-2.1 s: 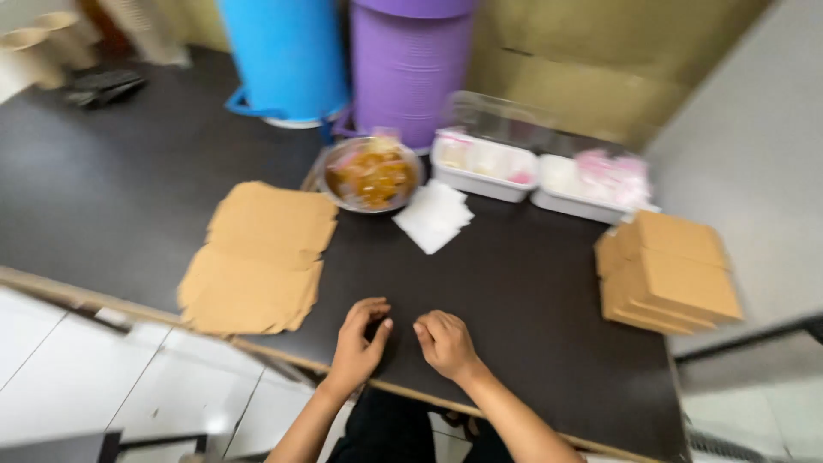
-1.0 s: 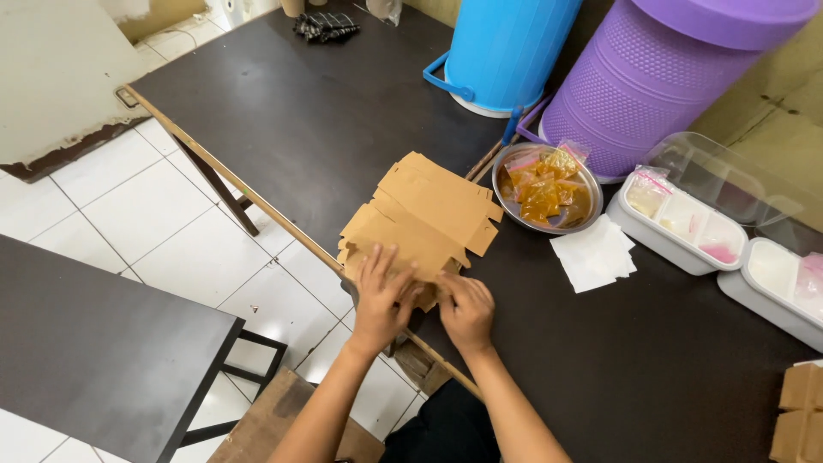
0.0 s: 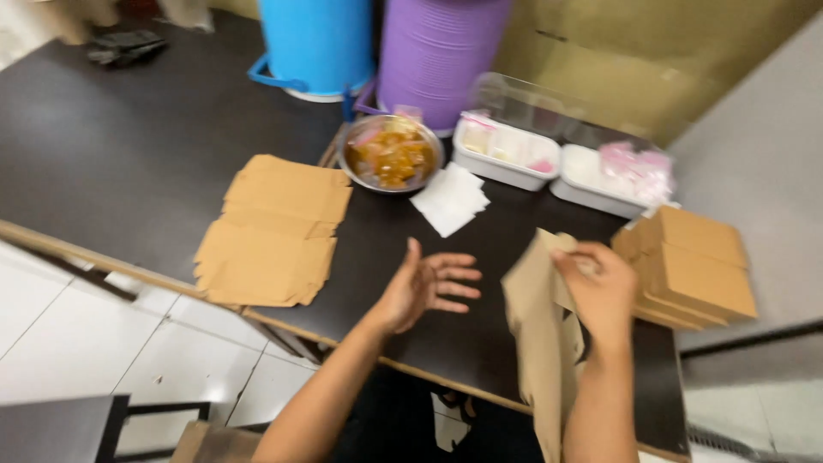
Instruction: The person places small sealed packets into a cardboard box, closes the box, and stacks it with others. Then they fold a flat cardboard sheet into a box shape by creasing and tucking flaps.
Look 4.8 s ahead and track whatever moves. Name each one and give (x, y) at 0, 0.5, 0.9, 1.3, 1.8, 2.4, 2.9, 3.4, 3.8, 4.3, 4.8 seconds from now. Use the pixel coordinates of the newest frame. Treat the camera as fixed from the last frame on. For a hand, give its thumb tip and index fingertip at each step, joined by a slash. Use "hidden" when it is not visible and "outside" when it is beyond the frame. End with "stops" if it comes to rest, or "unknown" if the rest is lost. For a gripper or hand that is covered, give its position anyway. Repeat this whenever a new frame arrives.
flat brown cardboard box blank: (547, 341) (505, 309) (515, 300) (507, 295) (507, 291) (505, 295) (507, 293) (512, 294) (508, 295) (513, 292) (515, 269)
left hand: (408, 240)/(472, 259) (493, 248)/(488, 229) (494, 239)/(503, 213) (477, 244)/(492, 249) (508, 273)/(504, 251) (504, 266)/(506, 245) (500, 268)/(505, 244) (499, 264)/(505, 236) (498, 268)/(491, 238) (516, 273)/(513, 240) (518, 293)/(516, 271)
right hand: (555, 254)/(566, 247) (554, 260)/(552, 250) (558, 266)/(555, 253) (551, 278)/(542, 259) (505, 277)/(506, 257) (506, 272)/(516, 252) (505, 272)/(519, 249) (510, 275)/(533, 249) (508, 275)/(531, 254) (531, 266)/(529, 248) (545, 245)/(544, 237)

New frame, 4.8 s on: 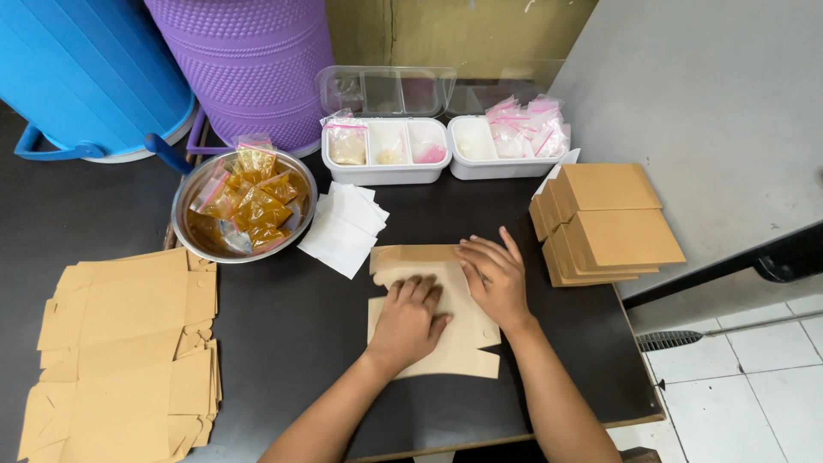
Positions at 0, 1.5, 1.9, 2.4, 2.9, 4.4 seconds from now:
left hand: (450, 318)/(441, 289) (416, 288)/(412, 258) (420, 293)/(414, 264) (422, 291)/(400, 259) (411, 280)/(398, 253) (437, 336)/(430, 319)
right hand: (460, 259)/(455, 251) (428, 292)/(430, 263) (425, 295)/(417, 265) (433, 297)/(442, 262) (437, 343)/(437, 263) (458, 270)/(450, 260)

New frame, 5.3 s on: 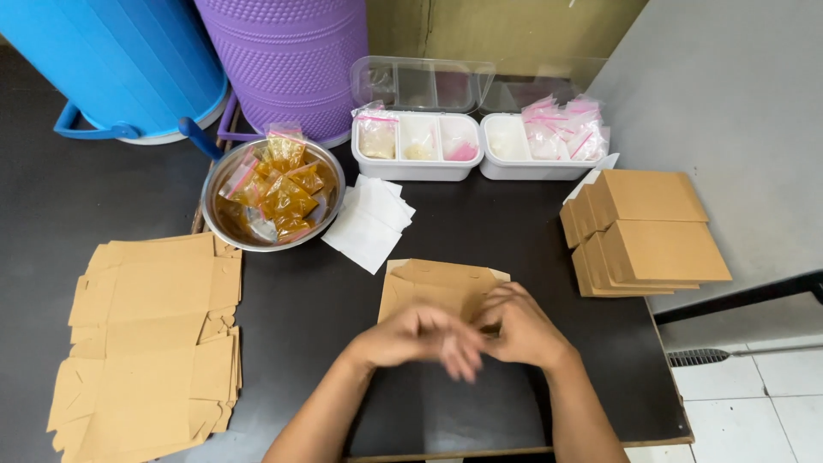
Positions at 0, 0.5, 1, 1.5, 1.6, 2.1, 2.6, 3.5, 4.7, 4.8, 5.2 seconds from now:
flat brown cardboard box blank: (442, 298) (449, 312) (447, 311) (450, 314) (449, 314) (451, 324) (429, 317) (449, 332) (455, 347) stops
left hand: (456, 346)/(483, 347) (437, 307)/(433, 273) (446, 297)/(442, 263) (425, 292)/(412, 262) (425, 292)/(407, 263) (437, 301)/(444, 255) (415, 282)/(422, 271) (429, 276)/(447, 273) (447, 307)/(443, 274) (444, 306)/(446, 276) (439, 301)/(424, 269)
right hand: (470, 337)/(475, 341) (437, 307)/(436, 275) (452, 290)/(466, 265) (460, 304)/(477, 264) (463, 302)/(481, 264) (515, 261)/(522, 239) (500, 272)/(504, 255) (505, 283)/(511, 275) (464, 313)/(451, 279) (454, 312)/(438, 267) (449, 296)/(472, 264)

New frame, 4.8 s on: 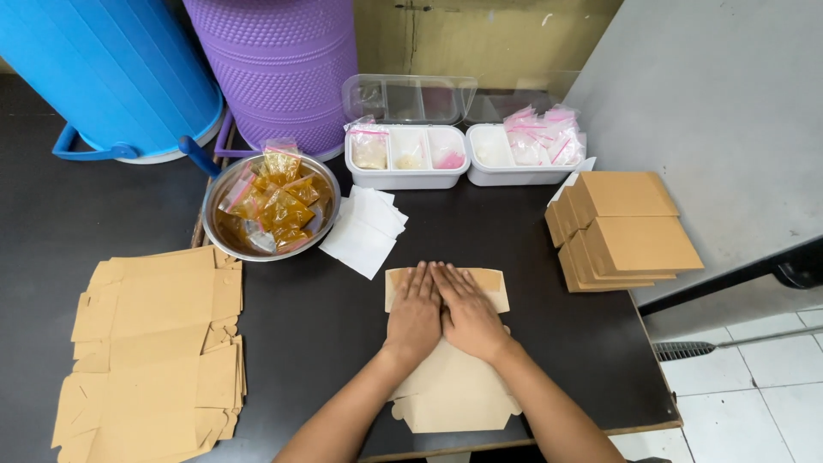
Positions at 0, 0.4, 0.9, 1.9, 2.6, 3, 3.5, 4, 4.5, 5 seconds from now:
left hand: (440, 307)/(440, 278) (435, 301)/(419, 272) (436, 300)/(420, 271) (423, 295)/(399, 266) (420, 263)/(405, 233) (415, 253)/(414, 254) (424, 269)/(420, 270) (431, 267)/(423, 271) stops
right hand: (449, 312)/(432, 269) (445, 297)/(465, 266) (449, 301)/(466, 268) (480, 280)/(477, 273) (496, 258)/(501, 251) (522, 238)/(494, 247) (488, 272)/(495, 271) (486, 271)/(492, 273) (487, 267)/(491, 268) (491, 257)/(493, 258)

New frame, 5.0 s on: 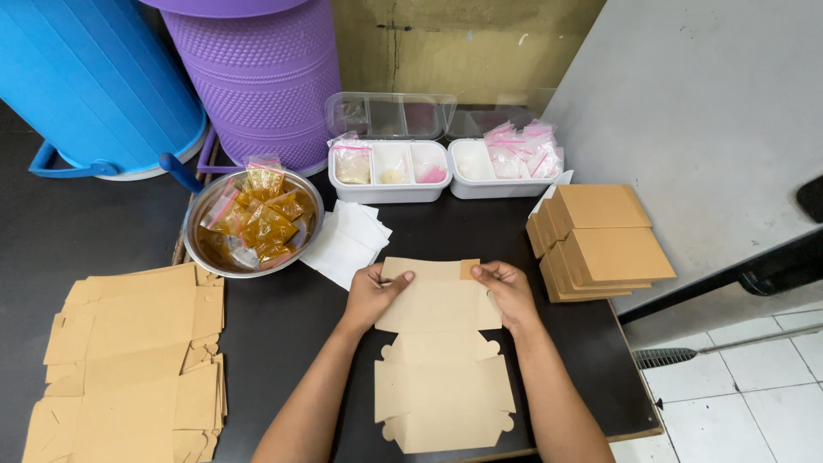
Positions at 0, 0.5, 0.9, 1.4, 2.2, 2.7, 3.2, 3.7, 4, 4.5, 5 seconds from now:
flat brown cardboard box blank: (440, 349) (440, 335) (437, 326) (436, 327) (433, 317) (429, 307) (428, 296) (425, 303) stops
left hand: (413, 275)/(406, 281) (407, 265)/(403, 264) (415, 269)/(405, 267) (414, 283)/(405, 289) (413, 267)/(410, 271) (404, 256)/(401, 262) (393, 251)/(391, 254) (397, 256)/(394, 257) (412, 269)/(407, 266) stops
right hand: (473, 269)/(476, 270) (482, 265)/(468, 265) (473, 267)/(473, 272) (476, 262)/(476, 271) (470, 268)/(469, 276) (464, 277)/(465, 275) (477, 266)/(471, 263) (463, 303)/(461, 292) (471, 291)/(479, 288) (458, 325)/(465, 319) (462, 294)/(474, 299)

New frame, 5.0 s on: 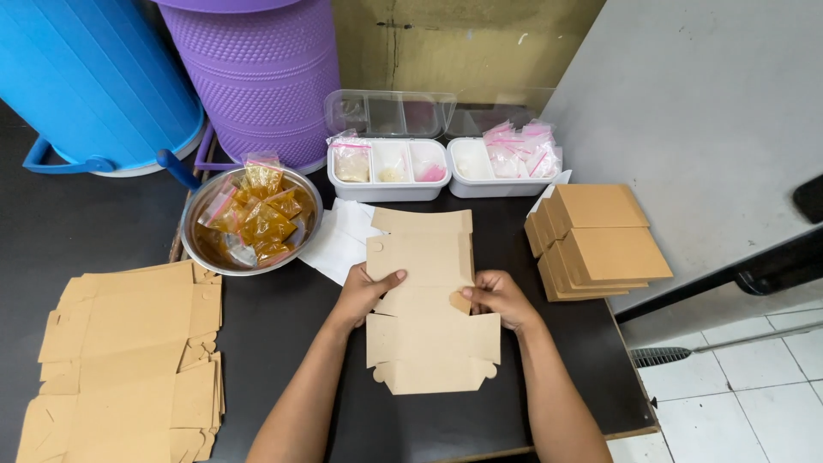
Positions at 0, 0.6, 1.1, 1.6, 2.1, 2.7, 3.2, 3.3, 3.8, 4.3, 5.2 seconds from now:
flat brown cardboard box blank: (427, 301) (424, 285) (417, 280) (412, 275) (405, 265) (419, 281) (426, 286) (420, 279) (401, 255) (398, 254) (401, 262)
left hand: (414, 269)/(407, 270) (397, 253)/(397, 255) (388, 246)/(389, 251) (382, 245)/(382, 252) (374, 241)/(373, 248) (394, 251)/(392, 255) (407, 261)/(404, 255) (397, 255)/(392, 249) (375, 244)/(374, 241) stops
right hand: (460, 292)/(473, 297) (486, 262)/(467, 270) (459, 291)/(458, 294) (463, 303)/(463, 301) (461, 300)/(461, 293) (462, 303)/(462, 299) (462, 294)/(469, 297) (475, 274)/(471, 282) (470, 281)/(467, 286) (469, 279)/(467, 284) (507, 254)/(470, 262)

